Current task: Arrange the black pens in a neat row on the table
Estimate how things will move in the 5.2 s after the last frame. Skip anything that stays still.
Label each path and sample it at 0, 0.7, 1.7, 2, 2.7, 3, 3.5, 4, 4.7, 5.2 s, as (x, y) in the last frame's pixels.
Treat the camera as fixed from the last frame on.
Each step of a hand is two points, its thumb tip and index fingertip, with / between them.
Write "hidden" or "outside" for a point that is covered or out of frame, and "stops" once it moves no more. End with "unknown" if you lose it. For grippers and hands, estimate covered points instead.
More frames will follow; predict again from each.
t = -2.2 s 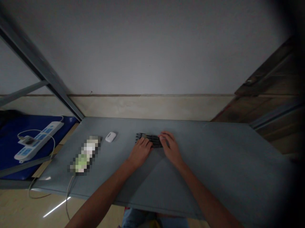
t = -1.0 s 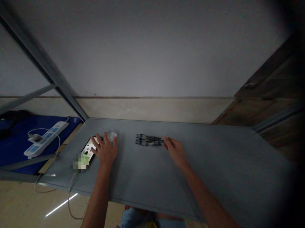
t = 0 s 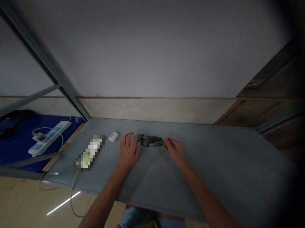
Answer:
left hand: (138, 144)/(138, 136) (158, 147)/(155, 146) (157, 151)/(153, 150) (153, 145)/(149, 151) (153, 144)/(151, 150) (153, 144)/(151, 148) (154, 144)/(152, 150) (152, 142)/(152, 151) (156, 149)/(156, 147) (156, 147)/(155, 146)
right hand: (164, 138)/(164, 146) (160, 141)/(159, 145) (158, 150)/(155, 152) (155, 151)/(153, 152) (156, 149)/(152, 147) (157, 146)/(156, 148) (158, 146)/(156, 145) (157, 148)/(155, 148) (157, 149)/(154, 142) (158, 145)/(154, 142)

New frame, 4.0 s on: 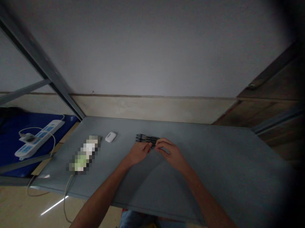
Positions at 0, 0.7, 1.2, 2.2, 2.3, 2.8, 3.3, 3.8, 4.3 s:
black retractable pen: (154, 148) (156, 148) (156, 146) (155, 148) (155, 147) (156, 145) (149, 143) (149, 144) (155, 144)
left hand: (151, 143)/(151, 152) (156, 150)/(156, 148) (155, 148)/(154, 146) (153, 145)/(151, 153) (154, 146)/(150, 154) (153, 145)/(151, 151) (151, 142)/(148, 148) (152, 143)/(151, 148) (153, 145)/(151, 148)
right hand: (157, 149)/(155, 149) (156, 150)/(153, 142) (158, 146)/(154, 142) (157, 149)/(154, 144) (157, 147)/(155, 147) (162, 145)/(162, 145) (175, 135)/(171, 134) (168, 139)/(167, 137) (163, 140)/(165, 149)

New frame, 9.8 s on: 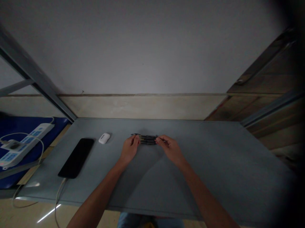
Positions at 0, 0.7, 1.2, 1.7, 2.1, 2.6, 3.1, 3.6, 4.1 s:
left hand: (138, 135)/(139, 144) (139, 136)/(139, 144) (138, 136)/(139, 143) (138, 135)/(139, 144) (138, 135)/(139, 143) (139, 136)/(139, 143) (138, 135)/(139, 143) (151, 148)/(149, 149) (148, 144)/(146, 146)
right hand: (158, 138)/(155, 142) (158, 138)/(156, 146) (158, 138)/(157, 145) (159, 137)/(158, 145) (159, 137)/(157, 144) (159, 138)/(158, 139) (158, 139)/(157, 142) (154, 144)/(152, 146) (161, 139)/(162, 138)

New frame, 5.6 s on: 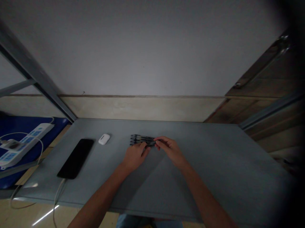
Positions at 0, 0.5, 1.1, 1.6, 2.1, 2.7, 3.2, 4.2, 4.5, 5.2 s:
black retractable pen: (151, 145) (150, 147) (151, 147) (152, 148) (153, 148) (153, 147) (152, 147) (152, 148) (152, 147) (146, 140)
left hand: (149, 148)/(147, 148) (151, 150)/(148, 146) (149, 148)/(147, 150) (152, 152)/(151, 151) (151, 149)/(149, 151) (151, 150)/(148, 151) (151, 151)/(148, 151) (154, 154)/(150, 148) (152, 151)/(152, 150) (141, 136)/(144, 138)
right hand: (156, 141)/(154, 140) (153, 146)/(150, 144) (152, 146)/(153, 151) (153, 144)/(155, 153) (152, 145)/(157, 156) (152, 145)/(154, 152) (150, 146)/(154, 153) (151, 145)/(155, 154) (152, 143)/(153, 153) (151, 145)/(149, 141)

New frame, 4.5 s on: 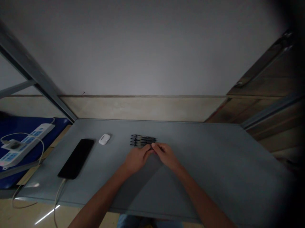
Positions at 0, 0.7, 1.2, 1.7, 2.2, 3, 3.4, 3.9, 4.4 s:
black retractable pen: (152, 148) (147, 140) (157, 147) (172, 142) stops
left hand: (153, 151)/(153, 150) (141, 136)/(144, 138) (156, 153)/(152, 160) (155, 157)/(152, 159) (153, 154)/(151, 157) stops
right hand: (152, 144)/(154, 153) (152, 145)/(149, 141) (168, 134)/(162, 140) (187, 130)/(177, 137) (188, 133)/(186, 142) stops

